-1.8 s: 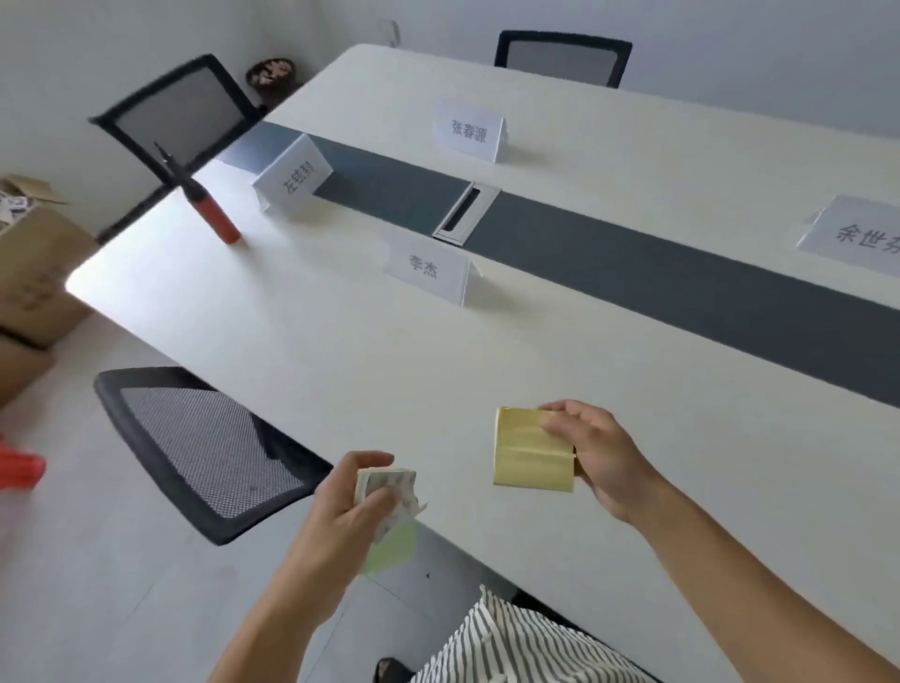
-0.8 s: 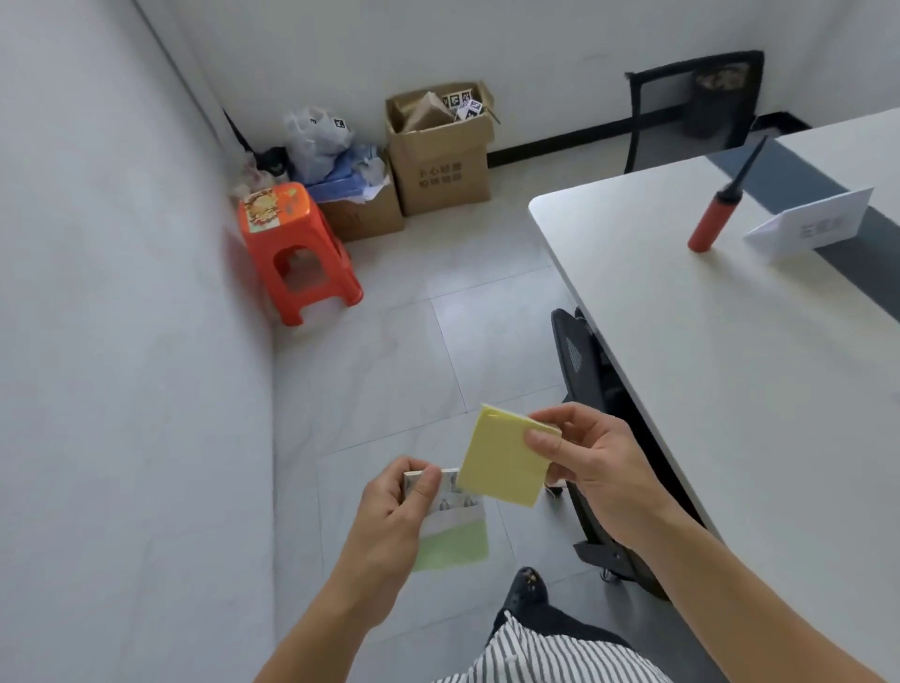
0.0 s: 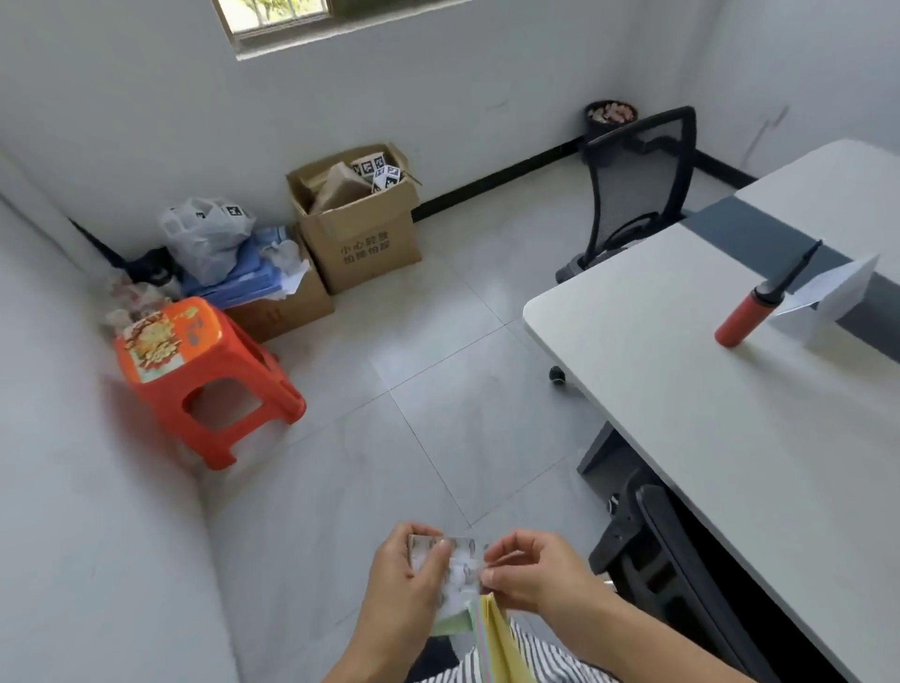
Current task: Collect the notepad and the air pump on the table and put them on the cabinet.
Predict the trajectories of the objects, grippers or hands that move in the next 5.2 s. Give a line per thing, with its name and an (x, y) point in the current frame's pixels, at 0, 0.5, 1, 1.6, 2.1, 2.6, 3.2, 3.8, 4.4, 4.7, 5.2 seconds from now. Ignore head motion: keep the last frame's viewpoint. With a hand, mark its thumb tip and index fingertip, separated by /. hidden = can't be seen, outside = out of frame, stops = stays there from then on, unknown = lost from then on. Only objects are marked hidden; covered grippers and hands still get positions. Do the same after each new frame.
yellow sticky notepad: (499, 642) (487, 454) (554, 253) (582, 202) (640, 204) (625, 198) (565, 214) (506, 441) outside hidden hidden
green and white notepad: (450, 580) (453, 424) (520, 257) (590, 214) (646, 216) (626, 208) (557, 225) (480, 453) outside hidden hidden
red and black air pump: (759, 303) (759, 303) (759, 303) (759, 303) (765, 305) (732, 296) (555, 347) outside outside hidden hidden
left hand: (447, 542)/(445, 544) (458, 401)/(459, 404) (524, 229)/(535, 231) (586, 191)/(593, 190) (665, 187)/(657, 202) (662, 182)/(642, 195) (618, 203)/(590, 211) (574, 474)/(536, 464) outside unknown
right hand: (482, 584)/(485, 565) (490, 441)/(488, 427) (571, 242)/(573, 237) (625, 222)/(631, 218) (758, 278)/(785, 293) (752, 266)/(742, 272) (578, 318)/(587, 323) outside outside unknown

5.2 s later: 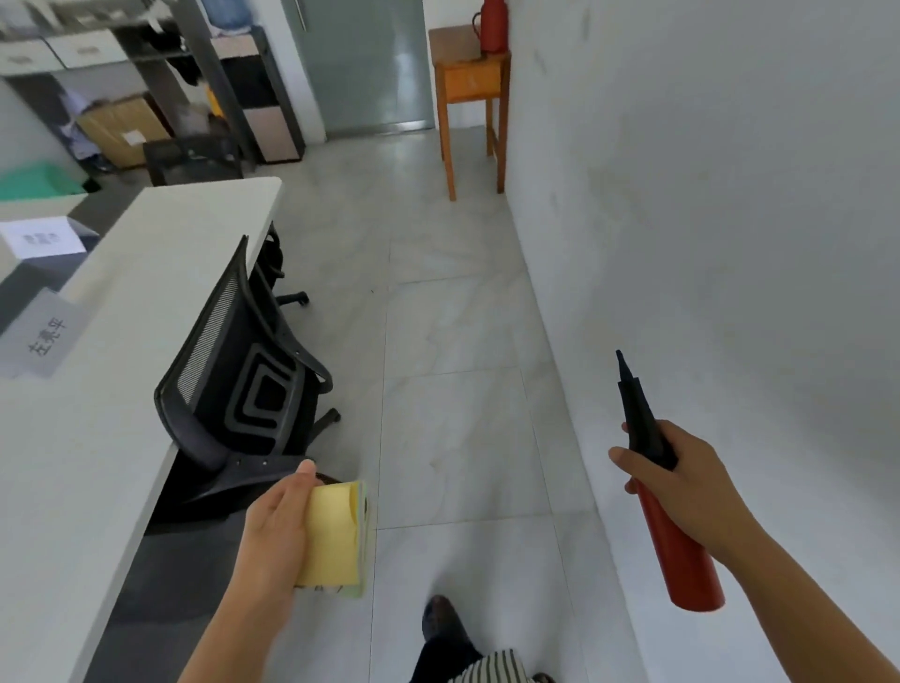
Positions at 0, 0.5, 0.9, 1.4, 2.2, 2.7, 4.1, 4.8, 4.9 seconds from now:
yellow sticky notepad: (330, 535) (337, 260) (373, 173) (340, 116) (282, 55) (225, 48) (66, 41) (39, 21) (37, 21)
green and white notepad: (363, 552) (349, 305) (378, 211) (350, 149) (290, 82) (239, 72) (82, 58) (52, 40) (51, 39)
red and black air pump: (662, 487) (535, 237) (517, 158) (445, 84) (363, 41) (285, 25) (121, 23) (89, 8) (83, 5)
left hand: (309, 459)/(329, 498) (323, 221)/(334, 244) (364, 150)/(369, 163) (327, 104)/(333, 111) (271, 48)/(278, 52) (209, 42)/(219, 49) (50, 37)/(62, 43) (29, 16)/(37, 22) (27, 16)/(36, 21)
right hand: (612, 450)/(619, 437) (517, 238)/(524, 234) (503, 164)/(510, 164) (433, 91)/(438, 92) (354, 46)/(357, 47) (275, 30)/(278, 29) (112, 28)/(113, 27) (79, 9)/(82, 9) (73, 6)/(76, 6)

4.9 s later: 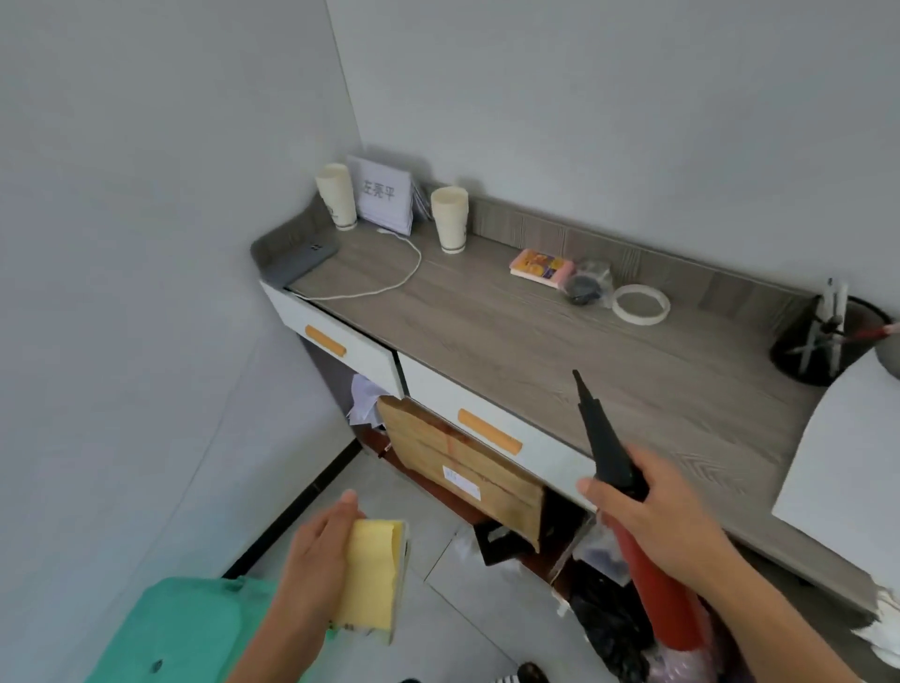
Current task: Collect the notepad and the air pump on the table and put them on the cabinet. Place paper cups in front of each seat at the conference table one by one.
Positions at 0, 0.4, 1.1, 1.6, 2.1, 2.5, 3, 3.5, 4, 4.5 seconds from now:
yellow sticky notepad: (367, 575) (406, 349) (546, 254) (546, 258) (546, 260) (544, 255) (544, 255) (544, 255) (544, 255) hidden
green and white notepad: (380, 634) (404, 391) (536, 277) (535, 283) (538, 286) (530, 277) (530, 277) (530, 277) (530, 277) hidden
red and black air pump: (636, 518) (602, 386) (647, 322) (700, 233) (723, 266) stops
stack of paper cups: (450, 220) (450, 220) (450, 220) (450, 220) (450, 220) (450, 220) (451, 216) (460, 227) (474, 362) (454, 599)
left hand: (349, 482)/(369, 520) (403, 318)/(411, 332) (546, 236)/(537, 231) (529, 282)/(537, 266) (529, 280)/(535, 265) (518, 252)/(523, 228) (463, 226)/(437, 185) (453, 233)/(461, 193) (440, 367)/(497, 326) (404, 590)/(476, 626)
right hand: (575, 480)/(591, 474) (561, 346)/(571, 341) (619, 275)/(640, 271) (683, 208)/(701, 194) (692, 244)/(722, 240) (679, 257)/(758, 251) (483, 296)/(508, 297) (479, 299)/(506, 299) (480, 388)/(480, 382) (448, 676)/(448, 673)

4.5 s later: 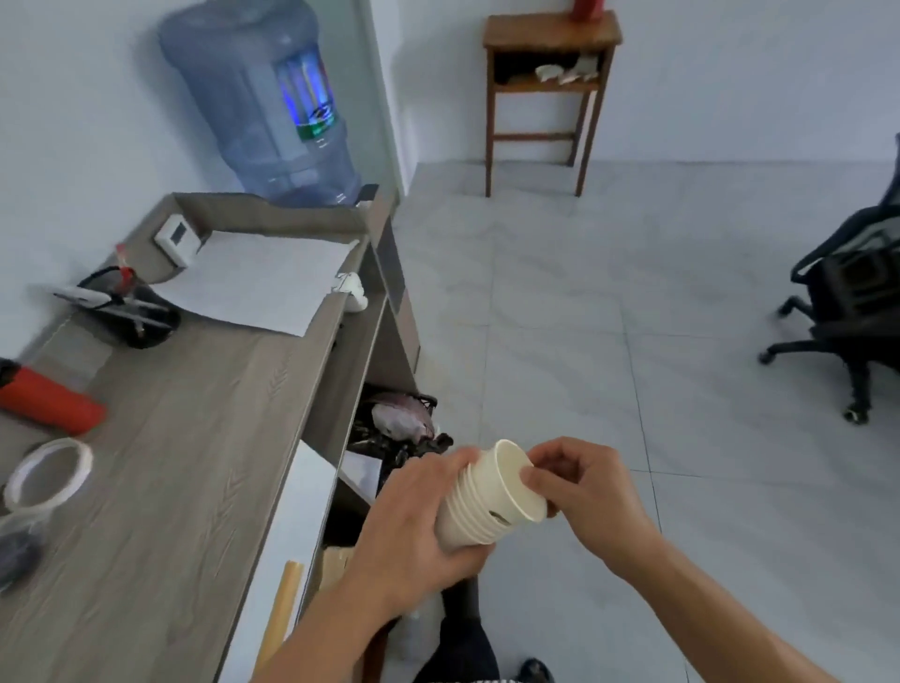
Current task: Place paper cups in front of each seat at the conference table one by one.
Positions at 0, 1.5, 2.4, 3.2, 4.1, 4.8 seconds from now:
stack of paper cups: (475, 504) outside outside outside outside outside
single paper cup: (512, 482) outside outside outside outside outside
left hand: (497, 548)/(484, 454) outside outside outside outside outside
right hand: (523, 477)/(522, 476) outside outside outside outside outside

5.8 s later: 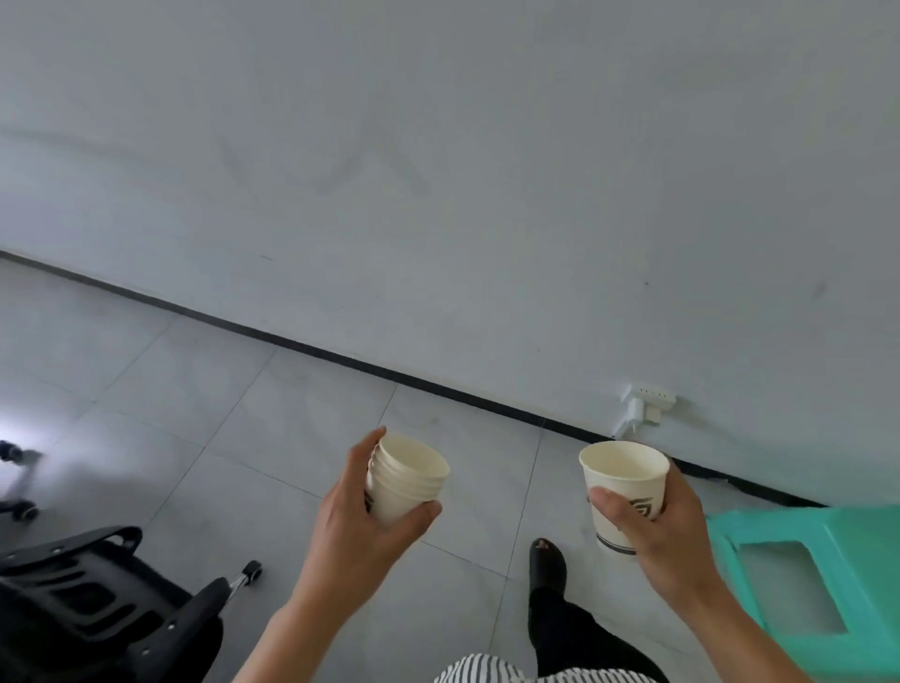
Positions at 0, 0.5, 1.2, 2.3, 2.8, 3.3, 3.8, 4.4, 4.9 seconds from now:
stack of paper cups: (404, 479) (301, 340) (39, 243) outside outside outside outside outside outside
single paper cup: (624, 493) (439, 258) (153, 178) outside outside outside outside outside outside
left hand: (438, 510)/(393, 432) (337, 346)/(276, 313) (83, 245)/(10, 227) outside outside outside outside outside outside
right hand: (599, 501)/(612, 455) (422, 261)/(424, 242) (128, 176)/(146, 176) outside outside outside outside outside outside

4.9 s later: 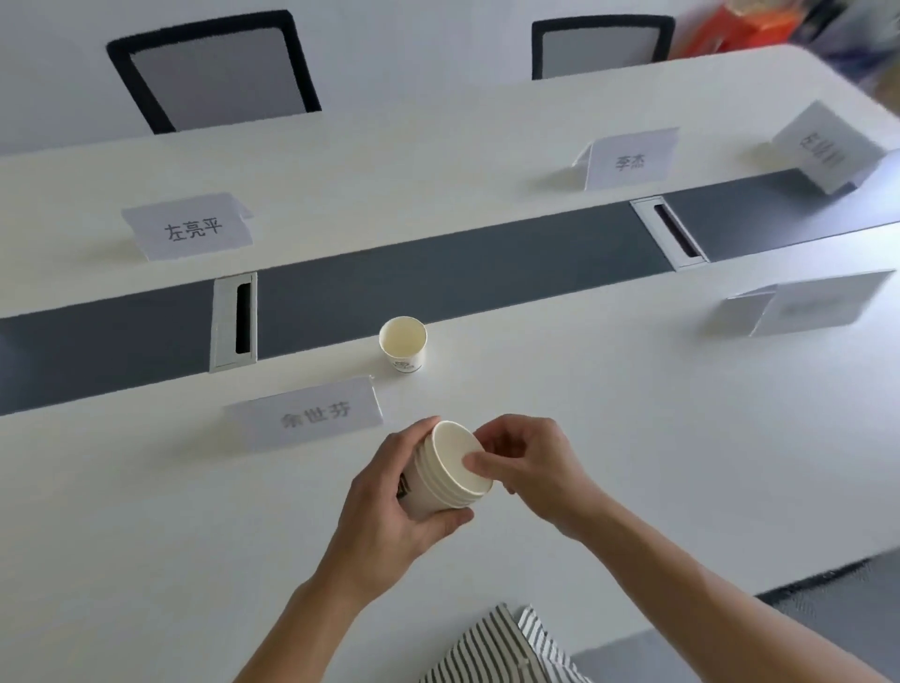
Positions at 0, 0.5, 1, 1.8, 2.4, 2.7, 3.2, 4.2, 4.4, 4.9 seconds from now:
stack of paper cups: (444, 470) outside outside outside outside outside outside outside outside outside
left hand: (474, 518)/(444, 423) outside/(791, 670) outside outside outside outside outside outside outside outside
right hand: (467, 459)/(472, 457) outside outside unknown

